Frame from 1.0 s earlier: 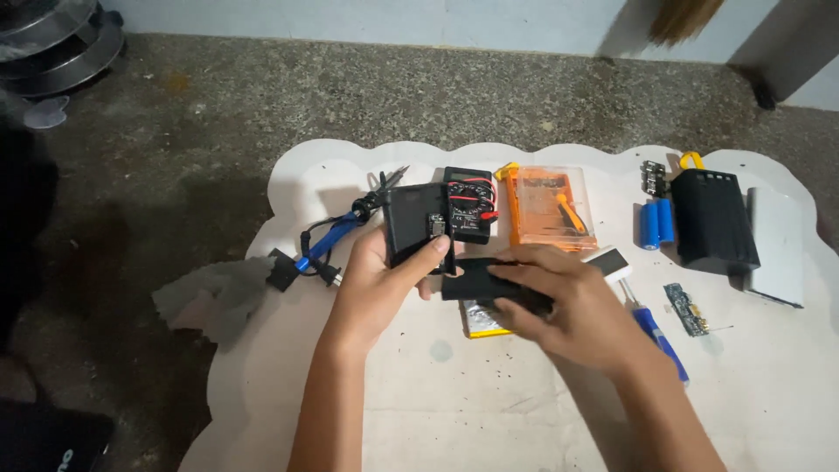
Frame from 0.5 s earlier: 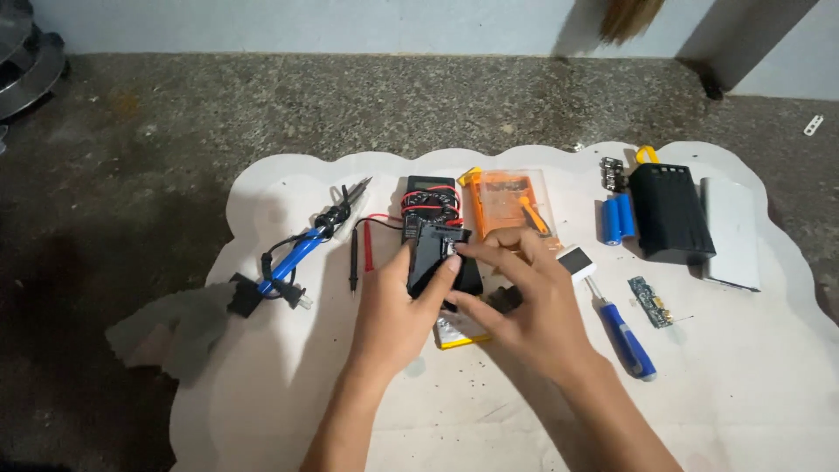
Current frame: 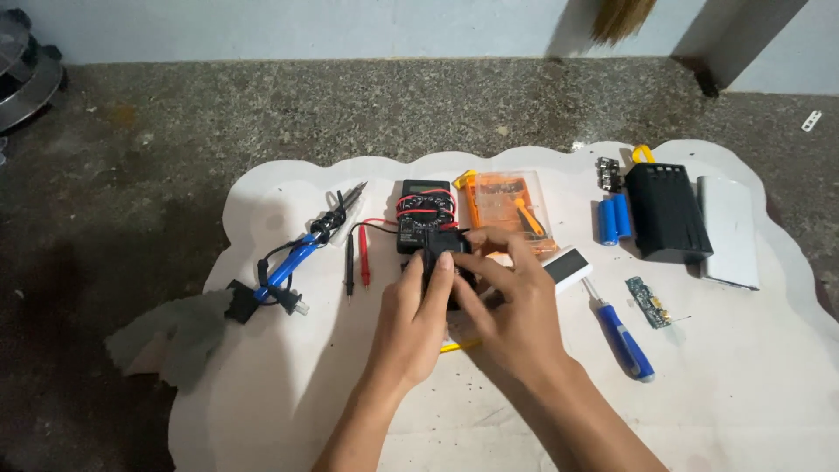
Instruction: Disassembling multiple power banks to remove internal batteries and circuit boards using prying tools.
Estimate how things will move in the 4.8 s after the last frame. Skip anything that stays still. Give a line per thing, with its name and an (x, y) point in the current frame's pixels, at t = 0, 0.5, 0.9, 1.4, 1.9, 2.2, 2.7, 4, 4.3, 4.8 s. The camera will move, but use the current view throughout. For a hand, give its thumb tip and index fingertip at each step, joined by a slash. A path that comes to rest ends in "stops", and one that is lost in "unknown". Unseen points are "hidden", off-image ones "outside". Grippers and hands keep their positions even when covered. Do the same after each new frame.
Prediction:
black power bank shell: (443, 262) (446, 274) (452, 286) (471, 296) (467, 294) (467, 296) (467, 297) (453, 291) (440, 279) (451, 270)
narrow USB circuit board: (475, 255) (509, 256) (494, 245) (480, 267) (475, 260) (475, 262) (475, 263) (455, 260) (443, 254) (457, 260)
left hand: (442, 256)/(453, 275) (440, 271)/(437, 240) (447, 283)/(445, 245) (468, 289)/(478, 253) (465, 287)/(468, 240) (468, 290)/(474, 248) (467, 292)/(474, 255) (444, 259)/(457, 257) (433, 248)/(443, 245) (451, 267)/(460, 246)
right hand: (450, 278)/(451, 256) (516, 242)/(508, 222) (493, 260)/(495, 231) (468, 277)/(471, 255) (476, 270)/(476, 249) (475, 271)/(475, 252) (476, 271)/(476, 254) (475, 278)/(489, 230) (489, 262)/(492, 237) (468, 268)/(475, 237)

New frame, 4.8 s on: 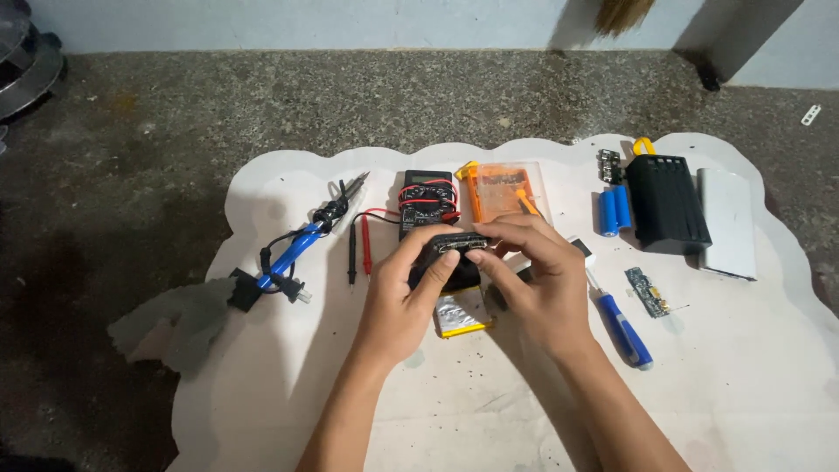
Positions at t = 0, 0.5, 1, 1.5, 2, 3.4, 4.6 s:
black power bank shell: (452, 256) (463, 257) (456, 248) (453, 277) (447, 273) hidden (359, 260)
flat black power bank cover: (454, 278) (454, 278) (454, 278) (454, 278) (454, 278) (454, 278) (443, 258)
narrow USB circuit board: (459, 245) (464, 259) (456, 245) (455, 250) (511, 209) (512, 262) (505, 271)
left hand: (453, 252)/(462, 231) (457, 263)/(452, 241) (445, 255)/(438, 233) (451, 254)/(444, 245) (427, 249)/(428, 239) (420, 244)/(411, 215) (454, 284)/(444, 236)
right hand: (469, 254)/(477, 223) (480, 263)/(484, 241) (476, 254)/(477, 226) (464, 254)/(463, 240) (518, 218)/(496, 227) (529, 276)/(522, 256) (516, 279)/(524, 282)

